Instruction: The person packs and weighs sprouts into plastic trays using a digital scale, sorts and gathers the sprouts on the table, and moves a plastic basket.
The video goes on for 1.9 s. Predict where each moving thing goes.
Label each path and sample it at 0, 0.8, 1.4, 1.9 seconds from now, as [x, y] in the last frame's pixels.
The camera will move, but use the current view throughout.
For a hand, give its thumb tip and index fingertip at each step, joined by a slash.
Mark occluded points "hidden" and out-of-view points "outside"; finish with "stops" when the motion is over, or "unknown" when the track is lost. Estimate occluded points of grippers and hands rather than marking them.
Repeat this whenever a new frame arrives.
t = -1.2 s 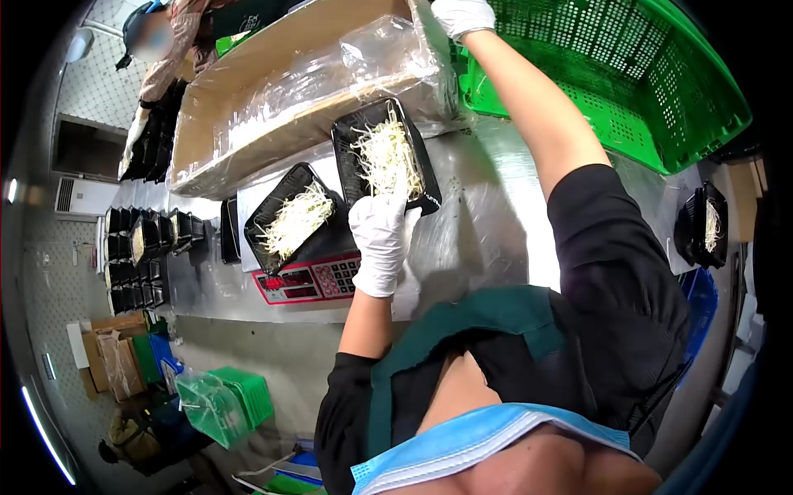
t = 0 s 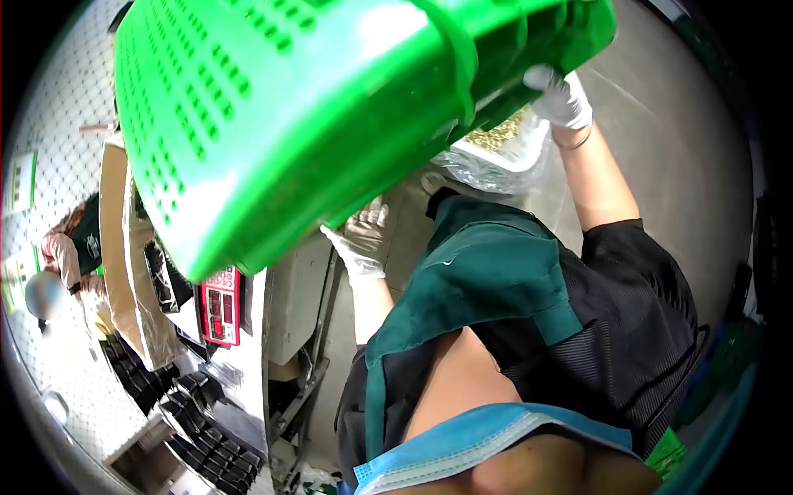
large green perforated plastic basket: [335, 105] [549, 96] [615, 41] [644, 35]
left hand: [331, 209]/[359, 186] [492, 235]/[483, 219] [675, 195]/[651, 172] [699, 185]/[678, 172]
right hand: [532, 66]/[506, 39] [605, 110]/[592, 116] [611, 13]/[602, 19] outside

